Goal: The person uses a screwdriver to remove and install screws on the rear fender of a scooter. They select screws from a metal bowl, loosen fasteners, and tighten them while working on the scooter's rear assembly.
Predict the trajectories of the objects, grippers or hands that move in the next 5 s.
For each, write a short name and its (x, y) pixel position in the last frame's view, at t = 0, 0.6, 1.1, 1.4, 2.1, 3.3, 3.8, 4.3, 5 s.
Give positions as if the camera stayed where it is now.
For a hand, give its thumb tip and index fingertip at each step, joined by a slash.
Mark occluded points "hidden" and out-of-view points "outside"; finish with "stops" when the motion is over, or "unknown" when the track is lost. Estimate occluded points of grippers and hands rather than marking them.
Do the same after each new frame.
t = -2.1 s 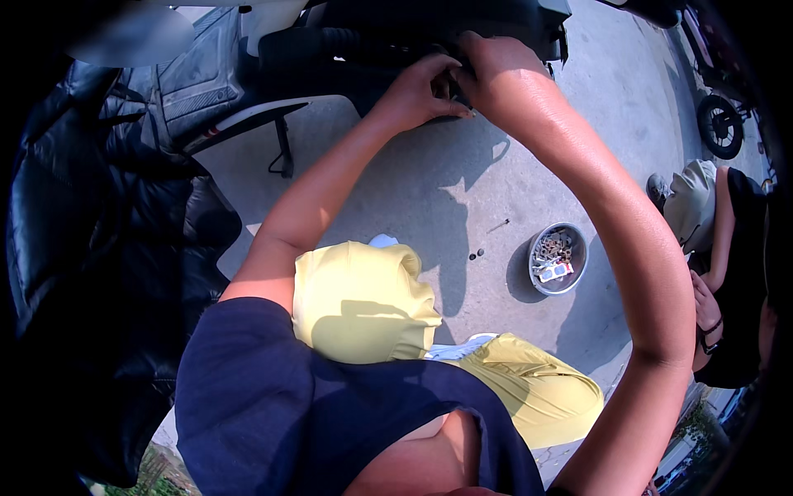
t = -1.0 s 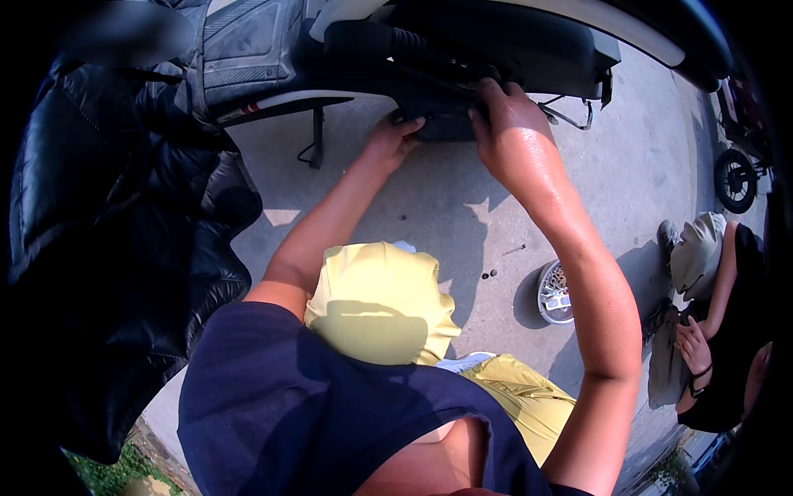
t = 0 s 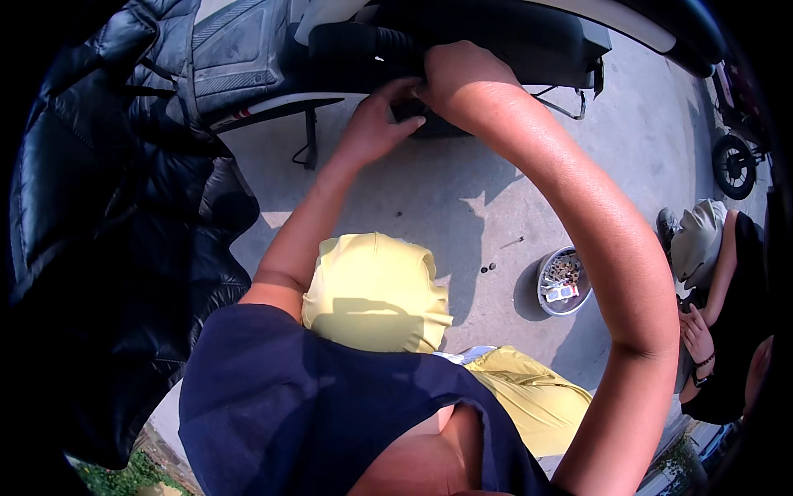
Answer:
left hand: (423, 124)/(415, 93) (443, 106)/(434, 85) (413, 108)/(405, 89) (415, 98)/(406, 81) (420, 107)/(410, 88) (419, 108)/(417, 89) (426, 101)/(412, 81) (420, 124)/(395, 105) (418, 123)/(396, 104)
right hand: (436, 100)/(431, 84) (407, 113)/(423, 91) (410, 115)/(392, 88) (408, 91)/(409, 71) (415, 103)/(395, 72) (434, 101)/(413, 84) (425, 93)/(412, 69) (422, 82)/(417, 48) (429, 86)/(418, 63)

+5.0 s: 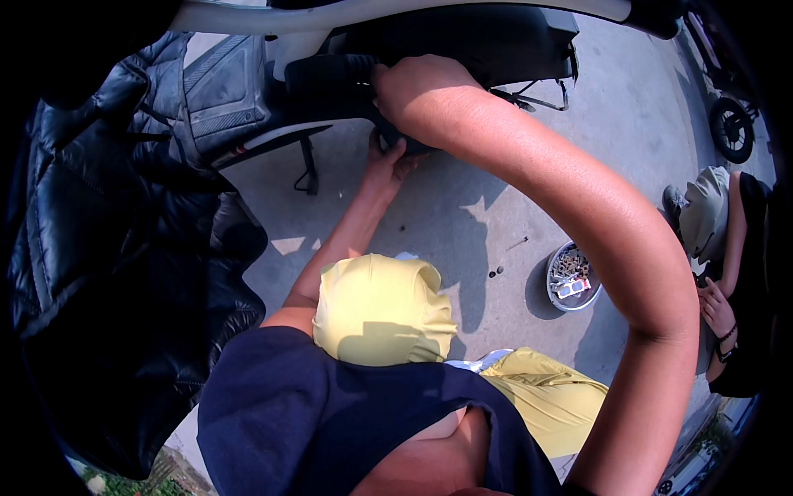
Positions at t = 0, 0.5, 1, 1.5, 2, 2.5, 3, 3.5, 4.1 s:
black-handled screwdriver: hidden hidden hidden (548, 247) (585, 335) (587, 309) (594, 306) (593, 316) (590, 307)
left hand: (409, 137)/(388, 122) (409, 139)/(387, 118) (409, 143)/(388, 124) (399, 145)/(382, 123) (413, 216)/(400, 214) (539, 246)/(527, 239) (555, 261)/(558, 255) (543, 301)/(549, 299) (552, 306)/(563, 290)
right hand: (407, 102)/(394, 81) (399, 94)/(371, 76) (429, 99)/(410, 87) (597, 230)/(575, 232) (587, 352)/(576, 334) (577, 306)/(574, 309) (583, 306)/(580, 309) (581, 316)/(579, 318) (576, 307)/(575, 308)

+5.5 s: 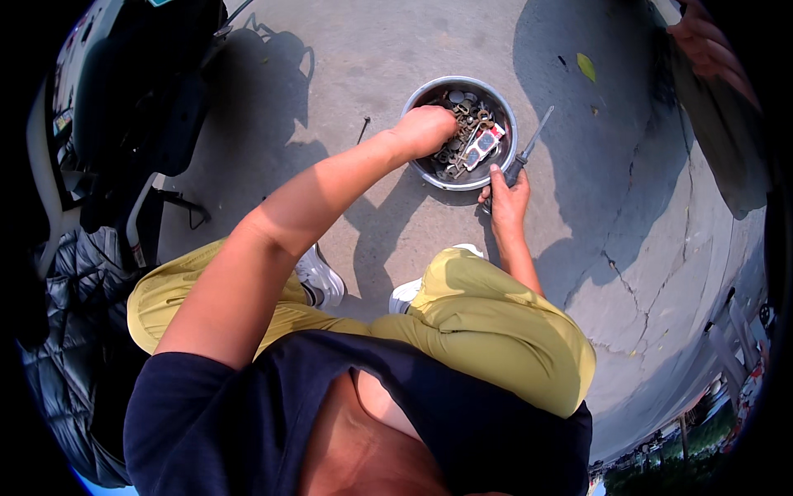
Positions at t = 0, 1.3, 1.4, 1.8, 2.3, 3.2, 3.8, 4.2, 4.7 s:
left hand: (444, 137)/(447, 136) (456, 173)/(462, 170) (460, 179)/(465, 174) (464, 146)/(469, 148) (442, 162)/(455, 157) (446, 165)/(448, 161) (447, 155)/(449, 124) (461, 167)/(460, 139) (481, 175)/(468, 140)

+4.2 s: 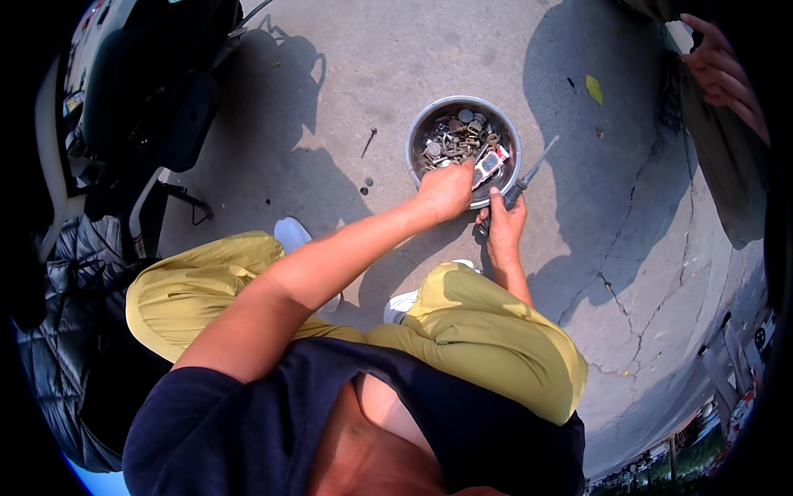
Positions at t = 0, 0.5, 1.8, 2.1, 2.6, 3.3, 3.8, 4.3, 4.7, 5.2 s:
black-handled screwdriver: (520, 185) (519, 186) (374, 208) (374, 209) (373, 207) (382, 229) (387, 232) (385, 238) stops
left hand: (463, 183)/(463, 155) (482, 192)/(471, 157) (419, 144)/(410, 161) (420, 144)/(414, 158) (420, 142)/(414, 156) (431, 178)/(430, 186) (424, 179)/(425, 194) (425, 193)/(422, 196) (429, 188)/(425, 206) (432, 184)/(429, 204)
right hand: (495, 188)/(495, 190) (493, 189)/(496, 185) (481, 184)/(476, 171) (484, 173)/(480, 165) (462, 139)/(462, 136) (438, 180)/(438, 174) (431, 193)/(432, 189) (427, 199)/(428, 204) (431, 202)/(437, 196) (432, 201)/(442, 196)

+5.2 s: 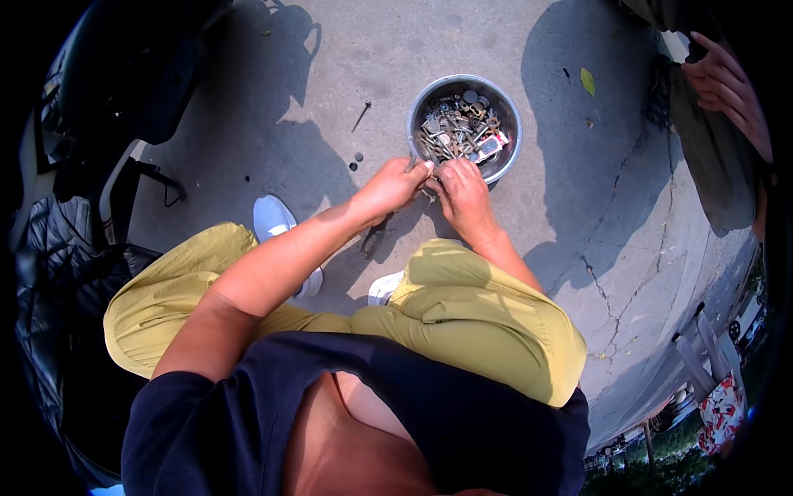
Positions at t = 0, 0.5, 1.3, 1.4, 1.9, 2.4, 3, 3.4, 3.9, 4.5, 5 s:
black-handled screwdriver: (378, 223) (374, 225) (402, 218) (403, 218) (416, 203) (410, 196) (398, 207) (396, 206) (399, 200) (335, 202) (488, 120)
small silver screw: hidden hidden (440, 161) (442, 159) (420, 172) (432, 159) (437, 166) (418, 163) (389, 158) (346, 152) (229, 143)
left hand: (429, 162)/(425, 183) (434, 158)/(428, 175) (439, 149)/(432, 172) (439, 146)/(433, 171) (417, 131)/(447, 159) (416, 130)/(447, 153) (434, 164)/(437, 176) (431, 165)/(433, 176) (427, 161)/(436, 168) (342, 138)/(354, 150) (224, 134)/(234, 140)
right hand: (430, 179)/(441, 175) (439, 170)/(439, 178) (445, 167)/(450, 164) (445, 167)/(450, 162) (479, 143)/(473, 145) (467, 156)/(464, 140) (449, 164)/(447, 148) (463, 133)/(459, 117) (465, 142)/(460, 124) (369, 227)/(367, 193) (487, 153)/(493, 143)

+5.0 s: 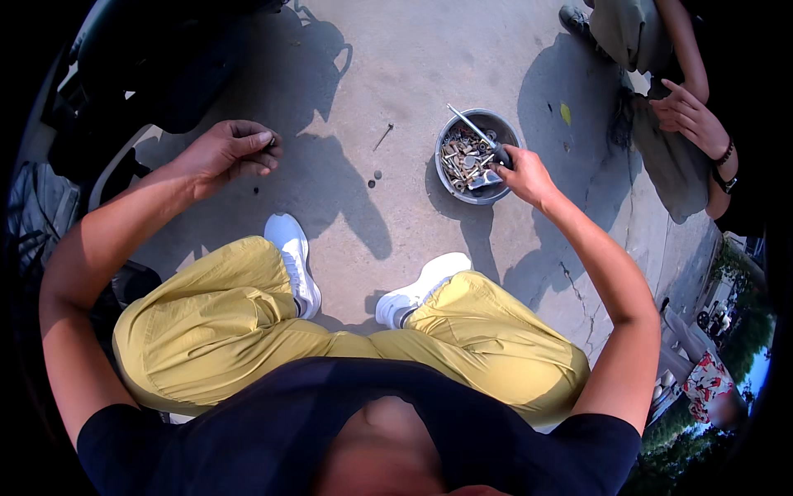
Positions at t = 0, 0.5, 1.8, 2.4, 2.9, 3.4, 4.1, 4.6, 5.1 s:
black-handled screwdriver: (492, 145) (473, 135) (445, 184) (382, 174) (472, 184) (493, 157) (479, 140) (496, 153) (419, 164)
small silver screw: (273, 141) hidden (356, 157) (366, 163) hidden hidden hidden hidden hidden
left hand: (270, 130)/(276, 139) (336, 148)/(341, 160) (355, 144)/(360, 153) (364, 154)/(376, 161) (412, 155)/(416, 166) (381, 161)/(382, 164) (366, 159)/(368, 165) (347, 158)/(352, 162) (385, 148)/(388, 164)
right hand: (492, 172)/(495, 165) (483, 151)/(482, 135) (421, 176)/(424, 169) (371, 175)/(374, 162) (445, 175)/(448, 174) (470, 162)/(474, 165) (482, 151)/(483, 150) (488, 163)/(484, 149) (429, 178)/(435, 169)

